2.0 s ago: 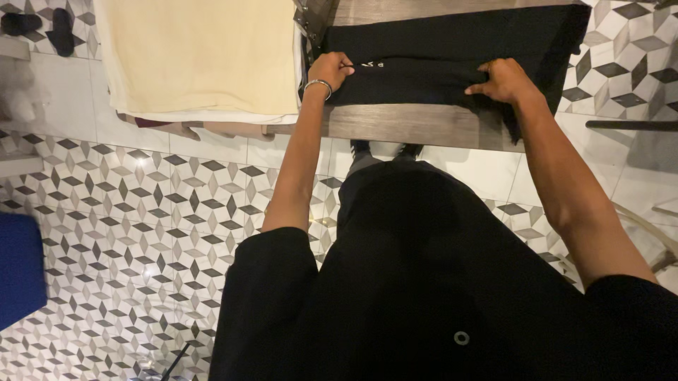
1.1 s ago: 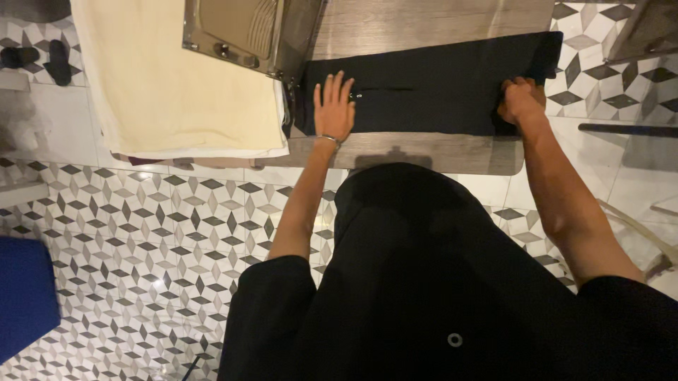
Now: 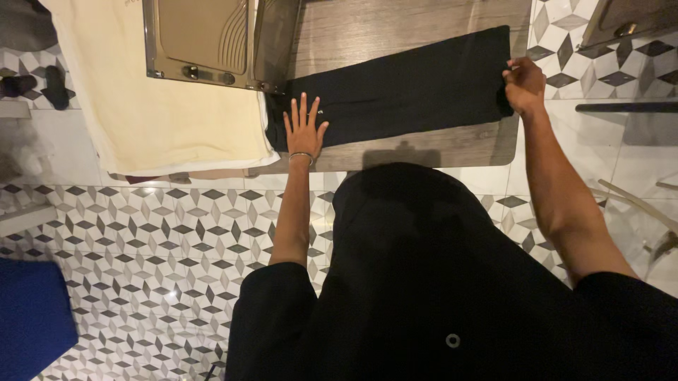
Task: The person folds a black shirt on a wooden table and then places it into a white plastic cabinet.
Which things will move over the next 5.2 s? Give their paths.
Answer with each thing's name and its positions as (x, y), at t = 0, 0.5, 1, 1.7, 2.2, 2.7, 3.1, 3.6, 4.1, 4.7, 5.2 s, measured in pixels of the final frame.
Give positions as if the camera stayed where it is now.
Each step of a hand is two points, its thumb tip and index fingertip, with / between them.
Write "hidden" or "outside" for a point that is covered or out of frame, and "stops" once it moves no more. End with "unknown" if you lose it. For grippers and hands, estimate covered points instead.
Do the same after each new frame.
black shirt: (392, 93) (391, 95) (391, 93) (405, 98) (400, 101) (398, 102) (408, 104) (411, 105) (384, 110) stops
left hand: (327, 123)/(316, 98) (345, 114)/(341, 102) (339, 114)/(333, 110) (355, 126)/(338, 99) (346, 131)/(335, 106) (337, 132)/(317, 107) (358, 137)/(334, 108) (343, 136)/(332, 110) (310, 145)/(300, 121) stops
right hand: (503, 73)/(509, 66) (496, 89)/(504, 85) (511, 72)/(507, 71) (511, 103)/(522, 100) (428, 123)/(445, 91) (438, 122)/(464, 91) (431, 129)/(453, 100) (442, 130)/(464, 100) (454, 124)/(483, 93) (470, 109)/(494, 102) (472, 110)/(480, 98)

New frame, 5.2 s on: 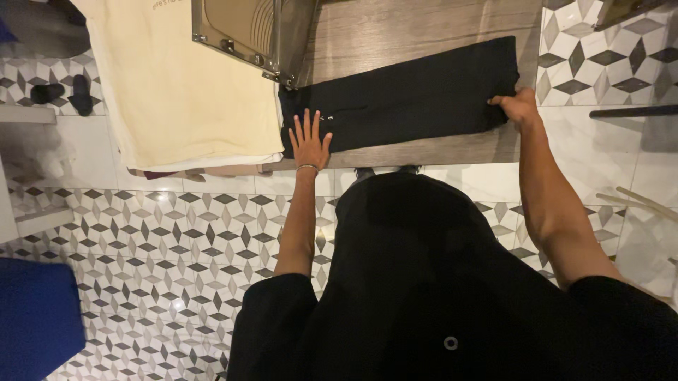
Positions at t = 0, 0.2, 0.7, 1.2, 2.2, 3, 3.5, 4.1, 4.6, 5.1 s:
black shirt: (400, 102) (404, 100) (405, 99) (412, 96) (417, 95) (403, 101) (402, 100) (400, 102) (400, 98) (403, 103)
left hand: (330, 134)/(317, 111) (333, 132)/(317, 110) (336, 130)/(317, 109) (348, 130)/(324, 109) (409, 106)/(402, 82) (353, 96)/(366, 104) (354, 107)/(349, 104) (357, 141)/(338, 140) (353, 114)/(337, 100) (369, 102)/(359, 96)
right hand: (487, 102)/(495, 90) (493, 89)/(504, 81) (500, 72)/(512, 71) (513, 65)/(516, 61) (415, 65)/(418, 51) (353, 109)/(360, 86) (358, 119)/(357, 92) (440, 100)/(445, 58) (440, 116)/(459, 72) (420, 144)/(432, 143)

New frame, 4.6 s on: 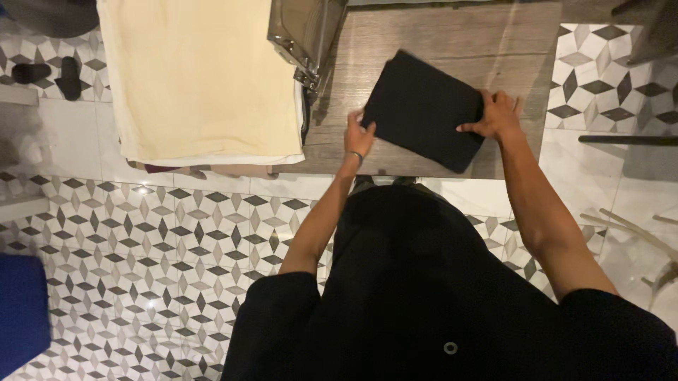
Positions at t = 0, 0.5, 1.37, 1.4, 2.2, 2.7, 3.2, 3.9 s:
left hand: (374, 123)/(359, 108) (391, 113)/(381, 106) (387, 94)/(386, 90) (386, 94)/(385, 90) (390, 73)/(383, 77) (394, 62)/(392, 62) (395, 60)/(394, 57) (382, 130)/(378, 130)
right hand: (461, 132)/(482, 90) (438, 157)/(448, 156) (474, 84)/(469, 85) (476, 81)/(470, 84) (469, 75)/(476, 77) (479, 69)/(476, 67) (475, 64)/(472, 62) (457, 139)/(456, 140)

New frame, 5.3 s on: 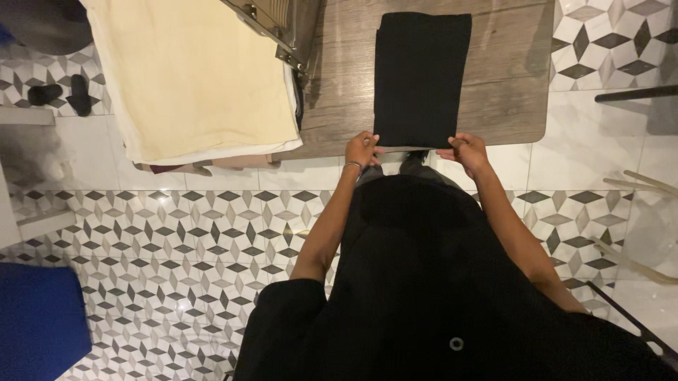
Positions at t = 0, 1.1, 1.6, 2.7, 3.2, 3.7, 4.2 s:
black shirt: (420, 80) (419, 79) (421, 77) (422, 67) (419, 52) (416, 46) (420, 45)
left hand: (378, 137)/(377, 140) (388, 149)/(396, 115) (385, 136)/(394, 118) (412, 65)/(419, 83) (385, 62)/(389, 77) (383, 50)/(378, 49) (383, 36)/(373, 38)
right hand: (452, 138)/(451, 137) (442, 151)/(427, 114) (440, 147)/(430, 111) (457, 104)/(446, 94) (450, 44)/(451, 37) (447, 22)/(444, 26) (459, 21)/(453, 25)

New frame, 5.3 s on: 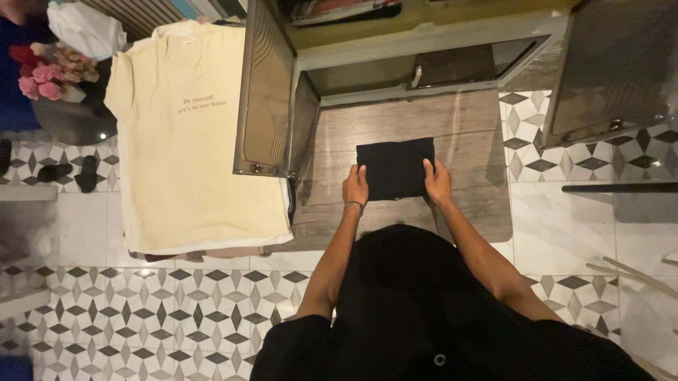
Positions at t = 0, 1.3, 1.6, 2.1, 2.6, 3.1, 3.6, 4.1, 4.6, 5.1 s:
black shirt: (395, 169) (398, 176) (398, 174) (398, 174) (400, 178) (401, 175) (392, 173) (400, 196) (403, 203) (402, 210)
left hand: (363, 166)/(361, 172) (369, 171)/(355, 159) (396, 181)/(388, 155) (391, 178)/(372, 154) (398, 192)/(401, 175) (401, 182)/(393, 166) (366, 173)/(384, 165) (359, 187)/(384, 184) (372, 197)/(372, 190) (374, 210)/(364, 200)
right hand: (426, 160)/(425, 156) (428, 167)/(443, 153) (398, 185)/(415, 154) (406, 177)/(436, 153) (414, 180)/(434, 178) (416, 183)/(422, 170) (385, 216)/(383, 187) (428, 205)/(435, 188) (420, 209)/(433, 195) (422, 209)/(433, 204)

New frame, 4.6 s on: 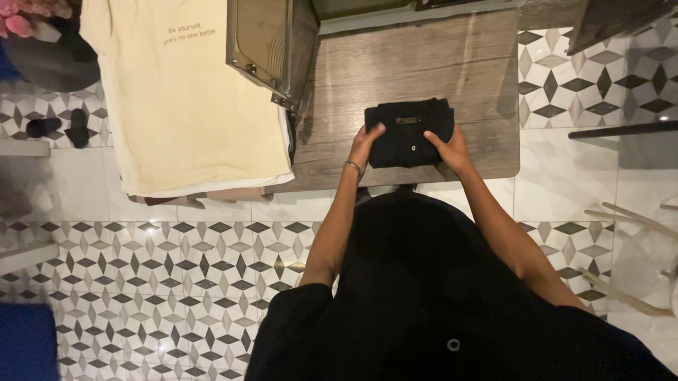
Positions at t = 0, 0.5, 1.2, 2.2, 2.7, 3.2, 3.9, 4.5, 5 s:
left hand: (376, 125)/(376, 121) (378, 141)/(368, 133) (378, 141)/(369, 139) (376, 132)/(368, 131) (383, 131)/(372, 122) (392, 140)/(380, 115) (390, 150)/(374, 117) (380, 149)/(366, 125) (387, 149)/(381, 149)
right hand: (427, 136)/(441, 123) (429, 138)/(440, 134) (432, 139)/(448, 135) (441, 127)/(449, 124) (422, 142)/(430, 120) (409, 157)/(421, 121) (431, 139)/(450, 109) (429, 147)/(449, 120) (426, 149)/(432, 145)

